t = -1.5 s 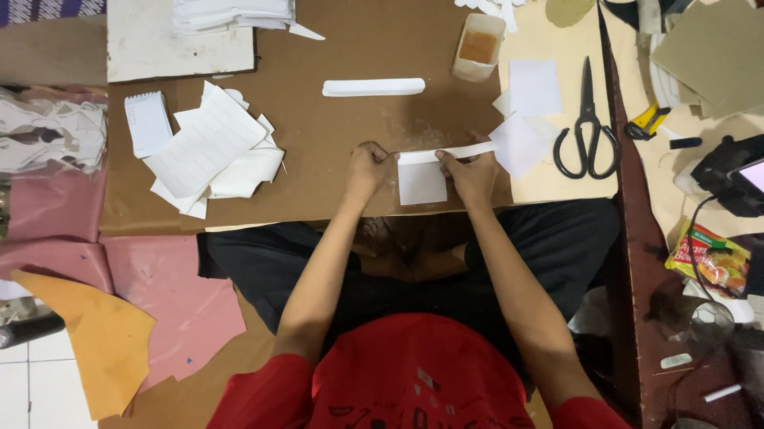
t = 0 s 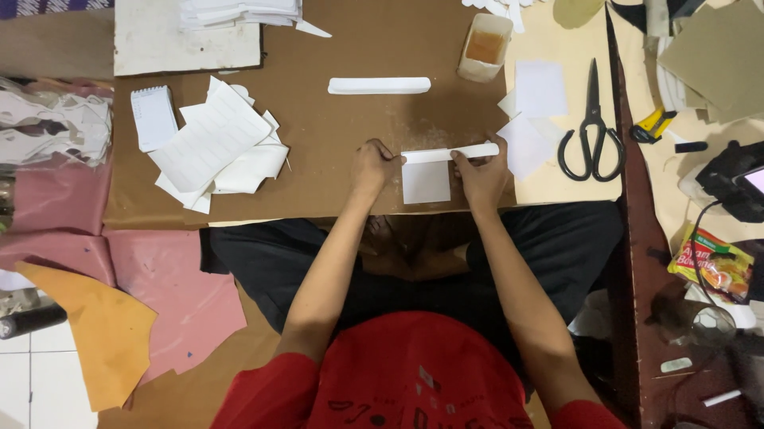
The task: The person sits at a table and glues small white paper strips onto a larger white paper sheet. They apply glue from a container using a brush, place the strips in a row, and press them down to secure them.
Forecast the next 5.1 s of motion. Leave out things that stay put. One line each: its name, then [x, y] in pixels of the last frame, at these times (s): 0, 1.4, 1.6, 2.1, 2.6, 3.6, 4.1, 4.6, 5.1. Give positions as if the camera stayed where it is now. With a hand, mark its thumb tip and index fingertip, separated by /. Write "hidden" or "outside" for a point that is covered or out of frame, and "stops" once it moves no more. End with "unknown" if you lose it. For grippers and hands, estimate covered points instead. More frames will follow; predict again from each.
white rounded paper strip: hidden hidden hidden hidden [387, 80] [451, 164] [457, 174] [453, 166] [451, 166]
left hand: [400, 163]/[389, 164] [395, 161]/[386, 160] [397, 160]/[388, 160] [378, 102]/[370, 86] [382, 90]/[384, 75] [417, 173]/[411, 173] [413, 181]/[411, 182] [404, 172]/[396, 177] [393, 171]/[388, 177]
right hand: [455, 157]/[487, 136] [446, 156]/[496, 95] [439, 157]/[487, 96] [470, 135]/[515, 95] [482, 143]/[517, 107] [495, 151]/[498, 144] [445, 174]/[468, 146] [443, 166]/[468, 150] [443, 167]/[467, 151]

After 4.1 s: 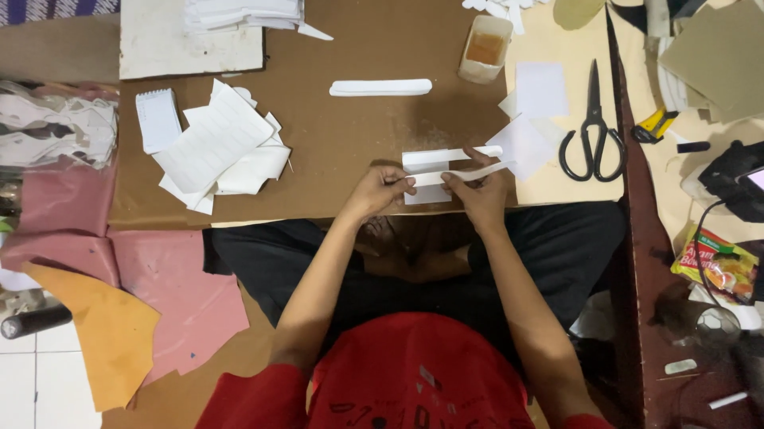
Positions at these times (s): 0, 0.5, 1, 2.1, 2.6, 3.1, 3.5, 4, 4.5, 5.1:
white rounded paper strip: hidden hidden hidden hidden hidden hidden hidden hidden [393, 82] [424, 176]
left hand: [414, 183]/[412, 184] [406, 174]/[398, 179] [395, 173]/[390, 179] [397, 176]/[390, 176] [398, 177]/[391, 177] [396, 177]/[390, 177] [396, 176]/[389, 176] [379, 97]/[378, 76] [386, 90]/[390, 76] [407, 163]/[415, 164]
right hand: [445, 176]/[469, 148] [445, 168]/[469, 152] [445, 169]/[469, 153] [453, 169]/[478, 152] [461, 172]/[518, 141] [424, 172]/[482, 119] [444, 171]/[496, 130] [463, 155]/[501, 120] [488, 169]/[518, 139] [443, 191]/[462, 153]

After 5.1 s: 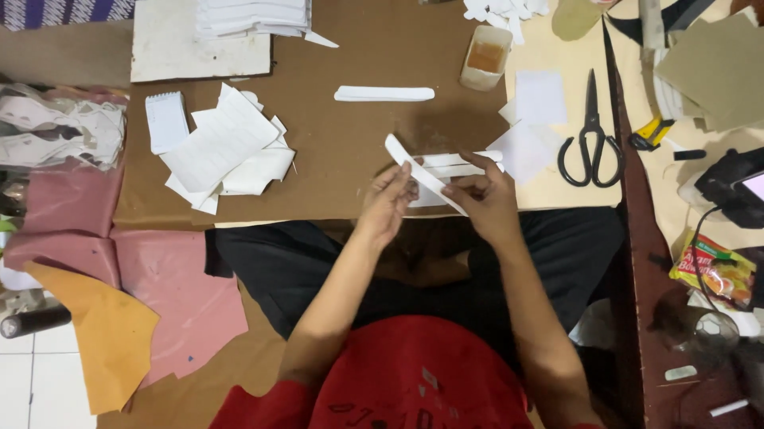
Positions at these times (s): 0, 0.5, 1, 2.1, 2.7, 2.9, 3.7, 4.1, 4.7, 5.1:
white rounded paper strip: [425, 178] [441, 196] [444, 185] [444, 182] [444, 183] [445, 183] [445, 183] [440, 182] [453, 184] [454, 180]
left hand: [408, 165]/[415, 166] [409, 192]/[408, 196] [407, 189]/[401, 190] [396, 188]/[392, 189] [400, 186]/[392, 188] [400, 186]/[392, 186] [398, 188]/[391, 187] [397, 186]/[390, 185] [398, 175]/[385, 176] [395, 99]/[400, 89]
right hand: [443, 192]/[463, 156] [449, 200]/[440, 168] [452, 189]/[452, 154] [452, 185]/[456, 155] [454, 185]/[456, 155] [454, 185]/[457, 153] [450, 185]/[467, 167] [415, 181]/[442, 135] [439, 183]/[460, 137] [468, 170]/[487, 139]

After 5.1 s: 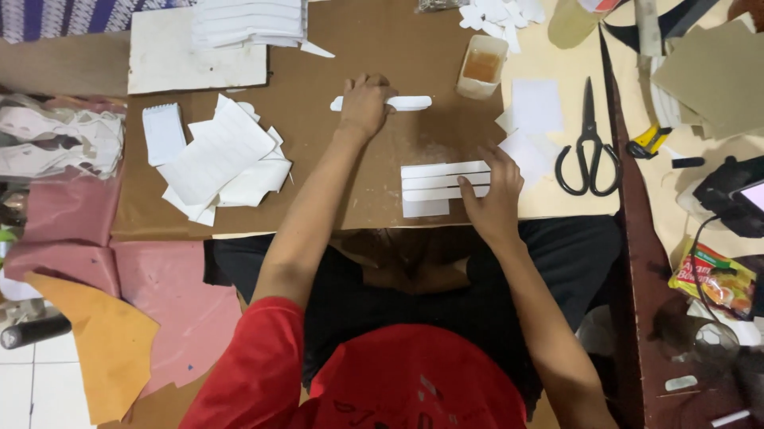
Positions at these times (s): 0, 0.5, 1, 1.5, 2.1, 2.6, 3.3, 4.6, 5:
white rounded paper strip: [387, 102] [409, 128] [440, 217] [438, 204] stops
left hand: [389, 106]/[395, 97] [415, 124]/[405, 126] [420, 211]/[415, 213] [401, 206]/[396, 202] [396, 206]/[389, 206] [396, 206]/[389, 206] [400, 203]/[390, 205] [405, 204]/[391, 205] [400, 191]/[388, 193]
right hand: [461, 180]/[481, 150] [440, 180]/[480, 138] [449, 220]/[445, 183] [446, 203]/[449, 174] [446, 203]/[451, 173] [447, 203]/[452, 173] [447, 202]/[451, 172] [439, 197]/[476, 141] [437, 195]/[467, 141]

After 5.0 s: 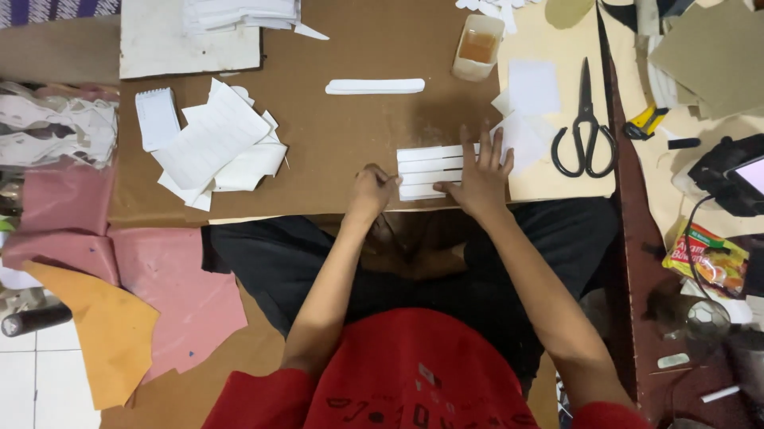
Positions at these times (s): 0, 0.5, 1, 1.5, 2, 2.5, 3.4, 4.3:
white paper backing square: [421, 174] [421, 174] [423, 173] [415, 171] [448, 153] [398, 99] [366, 177] [359, 178]
white rounded paper strip: [448, 151] [448, 151] [449, 151] [457, 149] [453, 131] [415, 64] [383, 149] [377, 143]
white rounded paper strip: [448, 164] [448, 164] [449, 163] [463, 161] [441, 133] [404, 85] [370, 151] [365, 143]
white rounded paper strip: [448, 176] [448, 176] [434, 176] [465, 173] [439, 148] [396, 106] [360, 153] [355, 145]
white rounded paper strip: [436, 191] [438, 189] [438, 190] [468, 185] [437, 161] [388, 123] [349, 155] [343, 145]
left hand: [397, 181]/[385, 183] [404, 175]/[396, 176] [401, 163]/[403, 176] [375, 148]/[407, 163] [393, 154]/[404, 157] [393, 181]/[441, 188] [357, 187]/[354, 191] [371, 186]/[365, 162]
right hand: [435, 184]/[464, 129] [434, 184]/[465, 133] [428, 157]/[438, 136] [406, 156]/[420, 132] [453, 137]/[465, 120] [434, 80]/[463, 30] [388, 180]/[415, 155] [373, 182]/[367, 144]

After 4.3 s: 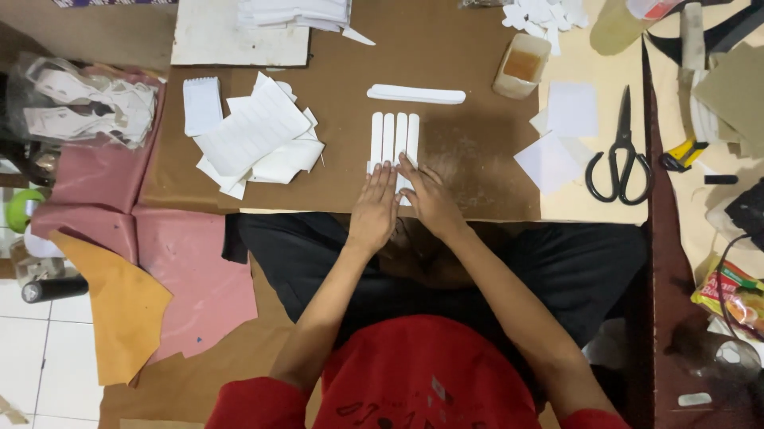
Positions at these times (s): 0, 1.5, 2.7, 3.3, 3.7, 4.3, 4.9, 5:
white paper square: [548, 162] [548, 162] [556, 146] [537, 149] [512, 152] [488, 172] [489, 177] [494, 173]
left hand: [398, 192]/[395, 168] [417, 172]/[415, 146] [429, 159]/[430, 159] [443, 171]/[444, 172] [460, 171]/[452, 175] [471, 152]/[473, 159] [471, 146]/[475, 151] [475, 148]/[477, 154]
right hand: [401, 189]/[400, 151] [430, 180]/[446, 137] [576, 146]/[623, 120] [560, 149]/[593, 131] [537, 152]/[568, 130] [511, 171]/[527, 158] [512, 152]/[526, 145] [517, 150]/[531, 142]

